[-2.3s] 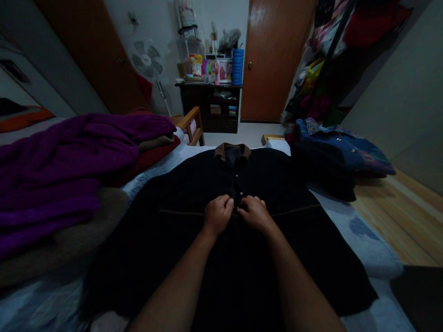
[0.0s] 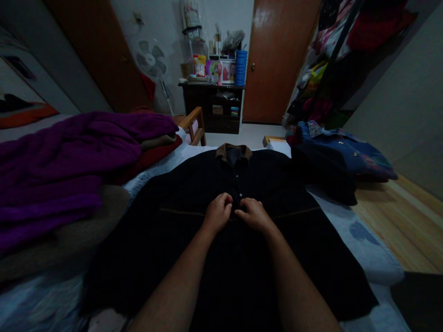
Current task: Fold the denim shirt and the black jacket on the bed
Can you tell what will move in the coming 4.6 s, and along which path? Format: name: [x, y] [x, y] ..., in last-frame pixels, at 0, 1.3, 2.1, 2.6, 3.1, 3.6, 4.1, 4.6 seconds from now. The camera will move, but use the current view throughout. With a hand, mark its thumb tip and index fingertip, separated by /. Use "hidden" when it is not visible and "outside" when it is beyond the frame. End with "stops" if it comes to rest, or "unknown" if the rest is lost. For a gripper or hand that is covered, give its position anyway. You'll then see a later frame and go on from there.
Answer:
black jacket with brown collar: [235, 232] [236, 225] stops
left hand: [229, 205]/[233, 203] [232, 193]/[228, 190] [232, 180]/[233, 185] [235, 188]/[238, 190] [238, 189]/[238, 190] [234, 188]/[240, 190] [231, 193]/[238, 193] [229, 189]/[234, 187]
right hand: [236, 212]/[239, 209] [240, 192]/[244, 183] [240, 188]/[239, 185] [241, 188]/[241, 190] [242, 185]/[241, 188] [243, 185]/[241, 189] [234, 189]/[240, 190] [238, 188]/[240, 190]

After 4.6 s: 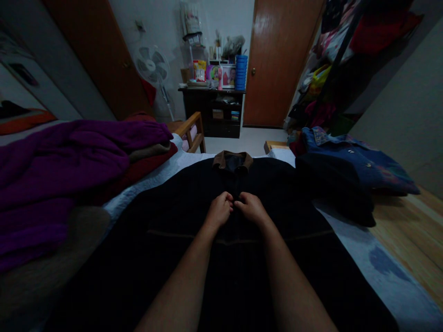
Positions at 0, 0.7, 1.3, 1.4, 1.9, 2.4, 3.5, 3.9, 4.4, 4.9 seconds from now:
left hand: [228, 204]/[233, 202] [228, 201]/[233, 197] [233, 192]/[235, 189] [232, 193]/[233, 190] [229, 187]/[227, 183] [228, 182]/[230, 183] [229, 182]/[231, 182] [229, 183]/[232, 182] [230, 183]/[232, 179] [233, 182]/[235, 180]
right hand: [237, 202]/[240, 205] [236, 202]/[239, 204] [241, 198]/[241, 190] [240, 198]/[242, 189] [240, 199]/[243, 188] [241, 199]/[243, 188] [241, 181]/[241, 181] [237, 182]/[241, 179] [239, 182]/[239, 182] [241, 179]/[239, 178]

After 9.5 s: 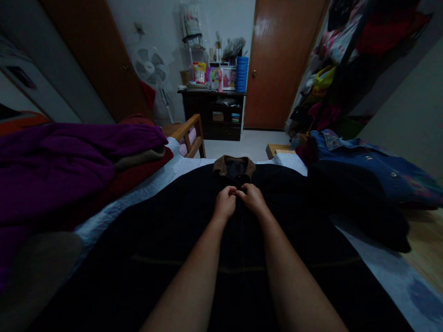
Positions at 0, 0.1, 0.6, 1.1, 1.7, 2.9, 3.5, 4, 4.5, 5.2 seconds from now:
left hand: [233, 197]/[238, 190] [233, 197]/[238, 191] [233, 197]/[238, 191] [237, 192]/[237, 191] [237, 196]/[237, 192] [240, 191]/[241, 182] [254, 208]/[246, 191] [253, 207]/[239, 188] [251, 203]/[239, 188] [244, 200]/[239, 188]
right hand: [238, 191]/[240, 191] [238, 191]/[240, 191] [239, 190]/[240, 192] [245, 193]/[237, 190] [242, 191]/[238, 192] [244, 180]/[244, 176] [247, 173]/[254, 166] [269, 167]/[269, 166] [270, 161]/[268, 158] [257, 196]/[262, 187]

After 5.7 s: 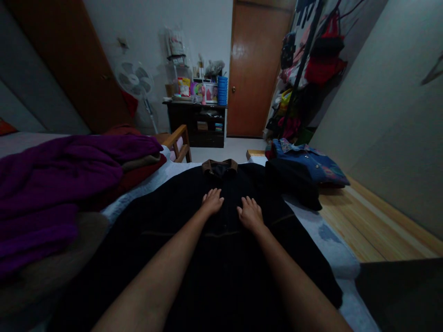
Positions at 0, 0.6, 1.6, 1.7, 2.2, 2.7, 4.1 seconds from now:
black jacket with brown collar: [220, 238] [213, 251] [202, 256] [203, 256] [201, 253] [195, 253] [201, 255]
left hand: [223, 198]/[221, 191] [229, 261]/[229, 238] [227, 259]/[228, 237] [227, 259]/[228, 238] [227, 260]/[228, 238] [225, 258]/[228, 238] [160, 243]/[144, 217]
right hand: [238, 208]/[242, 199] [284, 225]/[290, 214] [243, 237]/[244, 218] [244, 231]/[245, 221] [289, 200]/[287, 197] [227, 245]/[245, 216] [226, 295]/[227, 249]

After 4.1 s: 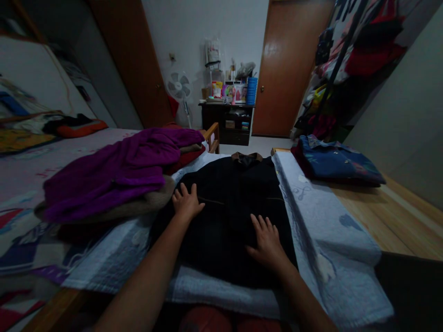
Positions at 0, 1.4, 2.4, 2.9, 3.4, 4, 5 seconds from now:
black jacket with brown collar: [232, 217] [250, 219] [248, 218] [246, 217] [248, 214] [245, 212] [238, 199]
left hand: [203, 204]/[193, 185] [239, 209]/[234, 194] [245, 212]/[239, 196] [240, 213]/[224, 187] [232, 207]/[229, 194] [232, 204]/[231, 196] [206, 195]/[205, 188]
right hand: [249, 247]/[252, 216] [270, 214]/[270, 206] [242, 213]/[239, 190] [265, 229]/[270, 218] [268, 211]/[258, 199] [251, 216]/[243, 220] [271, 214]/[269, 196]

